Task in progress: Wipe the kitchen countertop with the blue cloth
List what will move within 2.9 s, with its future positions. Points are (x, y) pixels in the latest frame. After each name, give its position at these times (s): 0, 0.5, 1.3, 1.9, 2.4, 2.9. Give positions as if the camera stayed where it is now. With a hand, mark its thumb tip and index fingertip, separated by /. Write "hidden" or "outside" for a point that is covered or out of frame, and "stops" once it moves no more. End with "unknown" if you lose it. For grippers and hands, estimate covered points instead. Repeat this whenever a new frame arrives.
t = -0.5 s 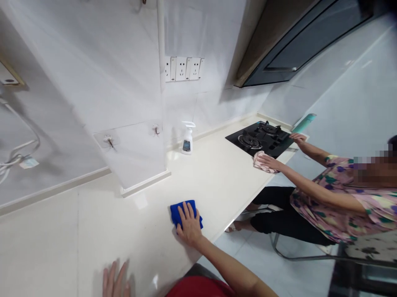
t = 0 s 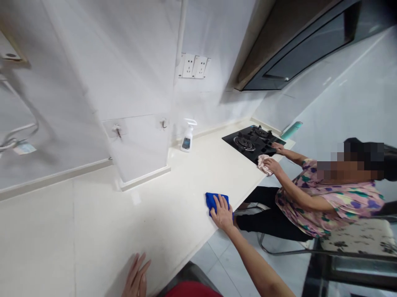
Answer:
blue cloth: (217, 204) (161, 204) (132, 228) (101, 210) (101, 178) (98, 193)
right hand: (213, 209)/(213, 196) (151, 212)/(157, 196) (203, 231)/(199, 221) (197, 228)/(197, 218) unknown

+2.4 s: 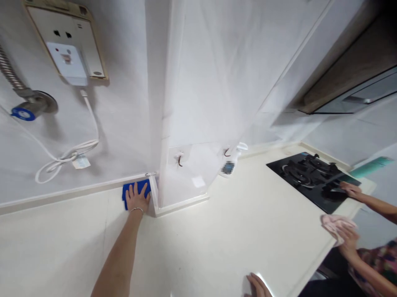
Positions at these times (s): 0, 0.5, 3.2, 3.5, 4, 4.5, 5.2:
blue cloth: (136, 193) (132, 211) (15, 265) (74, 261) outside outside (94, 219)
left hand: (148, 194)/(145, 185) (144, 216)/(142, 202) (54, 241)/(41, 235) (99, 251)/(92, 236) outside outside (109, 214)/(105, 204)

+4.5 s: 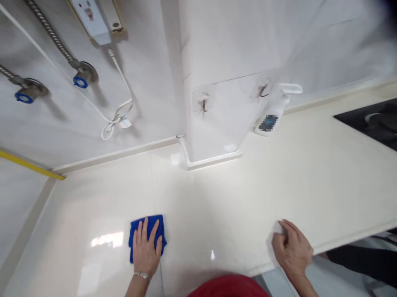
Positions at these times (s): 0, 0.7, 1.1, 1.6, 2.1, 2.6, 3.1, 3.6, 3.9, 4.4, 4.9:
blue cloth: (147, 237) (141, 169) (141, 162) (142, 186) (147, 241) (148, 281) (150, 289) (166, 232) (196, 202) (176, 184) (187, 185)
left hand: (158, 236)/(157, 220) (150, 166)/(147, 160) (149, 158)/(146, 153) (152, 185)/(150, 176) (158, 241)/(158, 226) (161, 286)/(163, 265) (163, 289)/(167, 268) (179, 233)/(180, 217) (209, 206)/(209, 192) (186, 182)/(185, 172) (197, 186)/(196, 175)

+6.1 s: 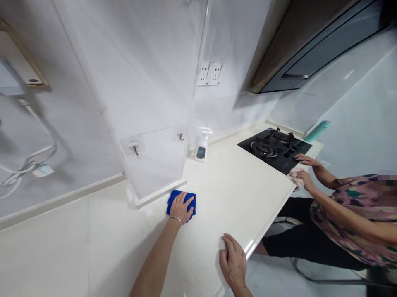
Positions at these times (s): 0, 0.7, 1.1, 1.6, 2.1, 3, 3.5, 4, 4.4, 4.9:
blue cloth: (181, 203) (120, 236) (120, 216) (117, 199) (116, 200) (128, 256) (152, 242) (164, 278) outside outside
left hand: (192, 207)/(193, 197) (133, 228)/(131, 216) (132, 209)/(130, 200) (128, 193)/(127, 186) (127, 193)/(126, 186) (135, 253)/(142, 240) (174, 238)/(167, 221) (186, 293)/(186, 267) outside outside

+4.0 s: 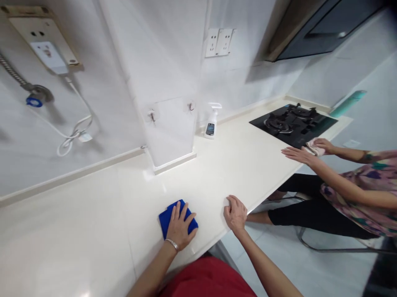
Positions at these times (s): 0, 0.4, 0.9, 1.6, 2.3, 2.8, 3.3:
blue cloth: (177, 219) (81, 281) outside (123, 229) (91, 207) (90, 214) (89, 223)
left hand: (194, 229)/(195, 214) (106, 259)/(96, 248) outside (142, 221)/(136, 209) (109, 196)/(102, 190) unknown

